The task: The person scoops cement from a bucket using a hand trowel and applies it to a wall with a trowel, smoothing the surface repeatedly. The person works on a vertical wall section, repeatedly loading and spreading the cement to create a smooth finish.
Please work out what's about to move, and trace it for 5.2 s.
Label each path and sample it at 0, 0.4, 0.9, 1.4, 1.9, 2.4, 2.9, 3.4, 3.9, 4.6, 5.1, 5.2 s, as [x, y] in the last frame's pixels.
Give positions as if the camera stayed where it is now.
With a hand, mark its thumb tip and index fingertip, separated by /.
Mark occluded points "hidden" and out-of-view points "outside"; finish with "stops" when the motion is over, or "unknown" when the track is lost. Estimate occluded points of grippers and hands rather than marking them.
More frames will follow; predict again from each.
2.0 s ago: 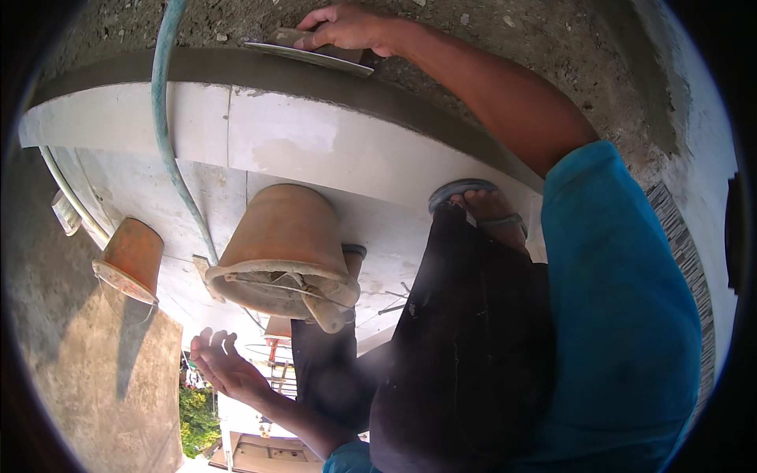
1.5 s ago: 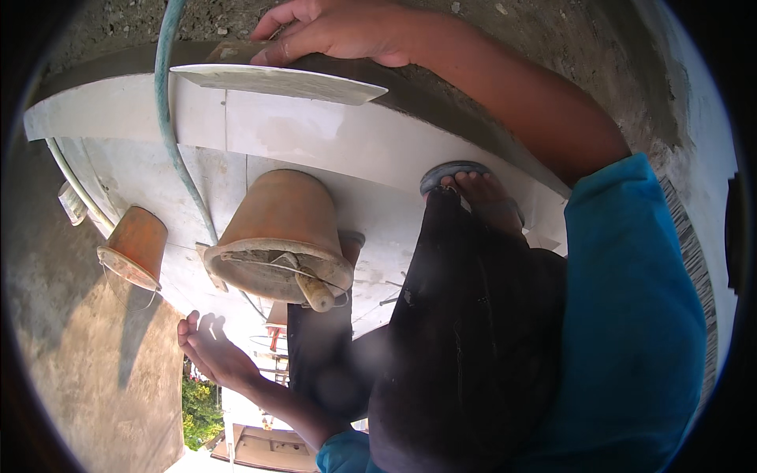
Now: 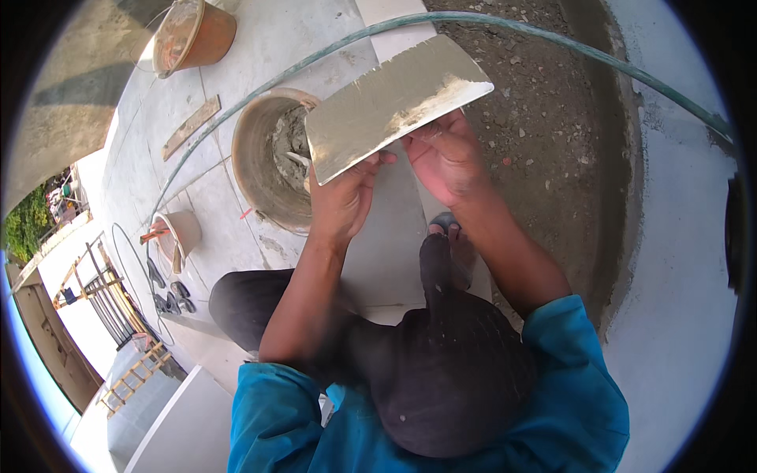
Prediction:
rectangular finishing trowel: [396, 106] [152, 168] [181, 167] [180, 164] [179, 161] [201, 164] [237, 190] [162, 191] [206, 234] [535, 360] [511, 297] [501, 293]
wooden-handled scooping trowel: [300, 161] [296, 168] [301, 149] [327, 180] [306, 174] [255, 98] [314, 154] [309, 173] [336, 181] stops
left hand: [367, 155]/[360, 114] [147, 198]/[149, 178] [174, 168]/[193, 148] [174, 160]/[186, 142] [163, 174]/[168, 154] [183, 177]/[188, 154] [207, 184]/[221, 160] [150, 208]/[149, 181] [189, 237]/[197, 185] [468, 241]/[475, 205] [432, 236]/[447, 185] [429, 237]/[447, 186]
right hand: [413, 126]/[410, 76] [329, 199]/[322, 179] [320, 159]/[328, 148] [329, 194]/[352, 177] [314, 193]/[336, 166] [271, 181]/[248, 159] [335, 168]/[303, 160] [342, 212]/[316, 187] [244, 290]/[225, 222] [563, 371]/[565, 344] [522, 297]/[517, 279] [509, 290]/[503, 275]

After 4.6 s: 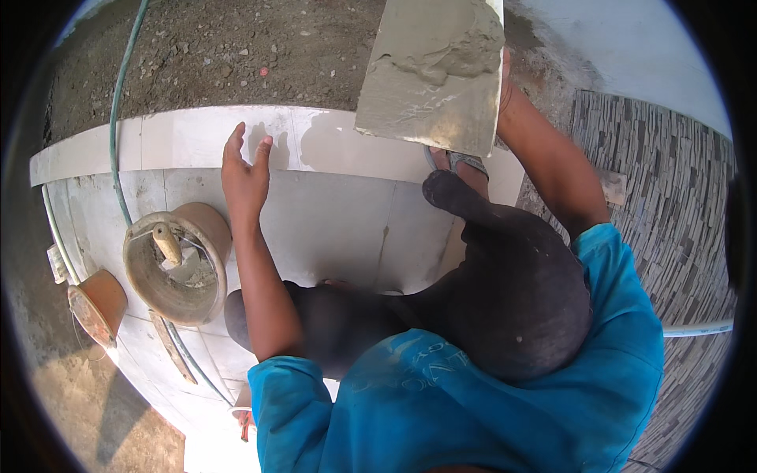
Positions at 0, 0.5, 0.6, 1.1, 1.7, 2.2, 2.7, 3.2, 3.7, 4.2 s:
rectangular finishing trowel: [433, 73] [406, 106] [399, 117] [389, 134] [373, 126] [404, 115] [369, 130] [379, 128] [415, 138] [328, 128]
left hand: [268, 139]/[240, 124] [282, 177]/[232, 147] [280, 179]/[230, 148] [278, 175]/[229, 145] [252, 145]/[216, 143] [170, 153]/[167, 172] [172, 148]/[161, 170] [175, 144]/[164, 166] [176, 143]/[163, 166] [175, 150]/[166, 170]
right hand: [460, 33]/[412, 26] [409, 93]/[390, 95] [397, 106]/[381, 110] [386, 129]/[374, 122] [367, 121]/[356, 116] [399, 108]/[396, 106] [355, 121]/[361, 120] [375, 126]/[368, 118] [405, 128]/[415, 130] [315, 119]/[328, 117]

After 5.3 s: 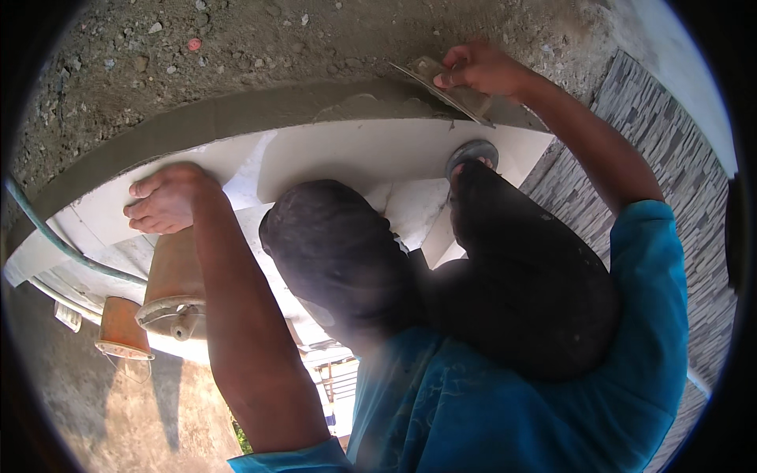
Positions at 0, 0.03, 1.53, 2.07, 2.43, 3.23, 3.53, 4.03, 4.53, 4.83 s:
rectangular finishing trowel: [444, 90] [443, 91] [351, 67] [314, 68] [301, 103] [301, 91] [269, 95] [243, 98] [451, 80] [589, 152]
left hand: [131, 190]/[131, 209] [131, 190]/[131, 208] [132, 187]/[131, 209] [132, 186]/[132, 208] [135, 189]/[134, 207] [135, 187]/[134, 209] [134, 189]/[134, 211] [136, 188]/[136, 209] [126, 196]/[124, 217] [124, 175]/[126, 191]
right hand: [426, 92]/[428, 71] [429, 87]/[435, 69] [344, 64]/[333, 58] [306, 66]/[297, 58] [296, 102]/[287, 87] [293, 86]/[286, 79] [254, 82]/[250, 78] [231, 96]/[230, 84] [482, 54]/[415, 27] [605, 154]/[581, 119]

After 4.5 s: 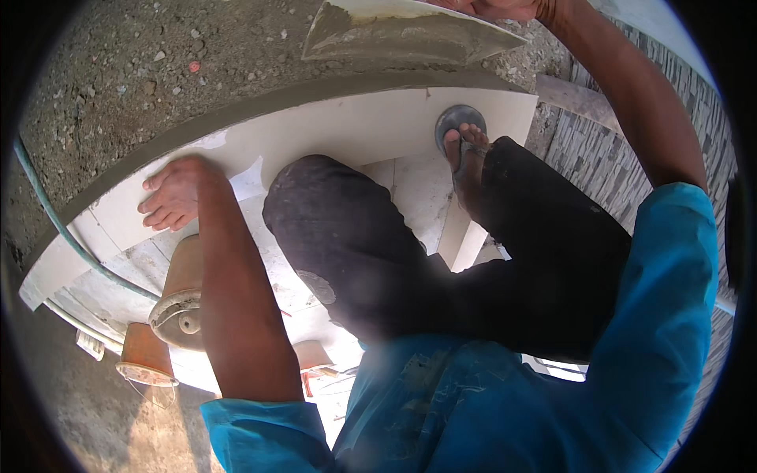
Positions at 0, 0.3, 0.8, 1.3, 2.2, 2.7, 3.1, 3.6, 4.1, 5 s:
rectangular finishing trowel: [412, 33] [573, 91] [471, 80] [508, 111] [467, 69] [468, 91] [468, 71] [445, 78] [439, 84] [418, 74]
left hand: [146, 188]/[143, 212] [145, 168]/[146, 187] [137, 186]/[143, 201] [139, 186]/[142, 202] [141, 185]/[141, 201] [139, 184]/[143, 201] [142, 185]/[143, 202] [142, 188]/[143, 204] [141, 184]/[145, 199] [145, 184]/[149, 201]
right hand: [425, 2]/[376, 2] [587, 87]/[556, 63] [467, 79]/[455, 66] [513, 104]/[493, 87] [466, 69]/[451, 60] [467, 92]/[450, 78] [463, 71]/[456, 63] [445, 73]/[422, 67] [440, 84]/[423, 75] [406, 64]/[421, 67]

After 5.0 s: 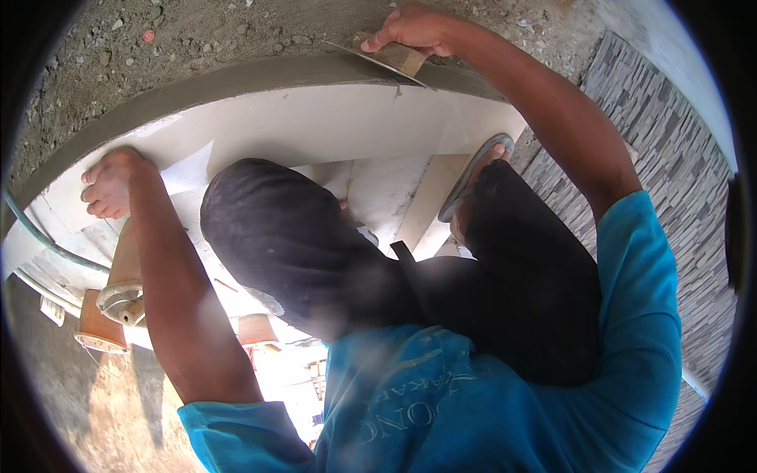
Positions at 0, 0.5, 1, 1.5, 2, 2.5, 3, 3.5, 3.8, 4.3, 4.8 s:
rectangular finishing trowel: [381, 58] [285, 63] [132, 118] [464, 48] [486, 91] [471, 76] [352, 87] [458, 46] [477, 73] [498, 77] [418, 65]
right hand: [369, 46]/[386, 50] [262, 49]/[277, 46] [105, 116]/[112, 117] [463, 37]/[446, 30] [484, 95]/[472, 78] [468, 72]/[479, 72] [334, 67]/[359, 64] [455, 35]/[443, 29] [474, 71]/[468, 61] [492, 74]/[498, 69] [400, 54]/[421, 55]

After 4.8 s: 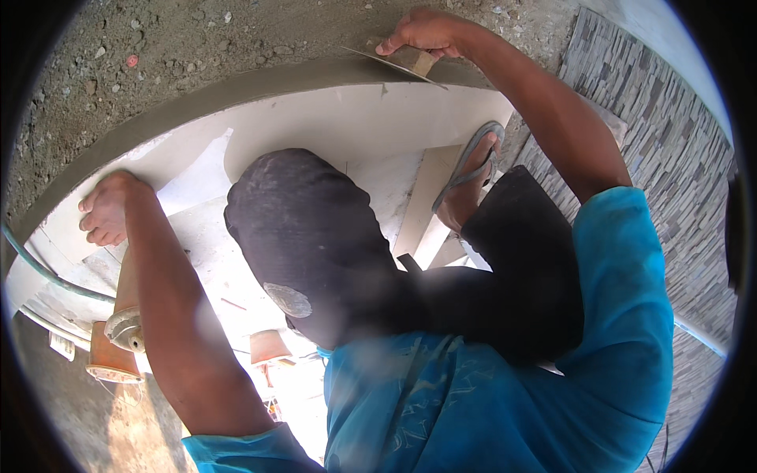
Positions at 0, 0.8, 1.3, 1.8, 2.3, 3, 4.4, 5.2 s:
rectangular finishing trowel: [400, 63] [207, 94] [132, 126] [53, 196] [90, 181] [236, 337] [250, 362] [253, 355]
wooden-handled scooping trowel: [134, 338] [134, 338] [134, 338] [134, 338] [134, 338] [134, 338] [214, 286] [231, 277]
tan bucket of cement: [125, 307] [125, 307] [125, 307] [125, 307] [125, 307] [155, 314] [221, 306] [221, 306]
left hand: [83, 206]/[90, 221] [93, 201]/[91, 221] [92, 196]/[93, 221] [94, 193]/[95, 220] [98, 184]/[93, 210] [201, 300]/[192, 284] [266, 373]/[248, 360] [257, 367]/[242, 358]
right hand: [381, 54]/[401, 53] [173, 95]/[198, 82] [109, 125]/[115, 127] [37, 186]/[41, 192] [110, 137]/[90, 185] [287, 349]/[195, 322] [230, 294]/[220, 289] [249, 298]/[237, 285]

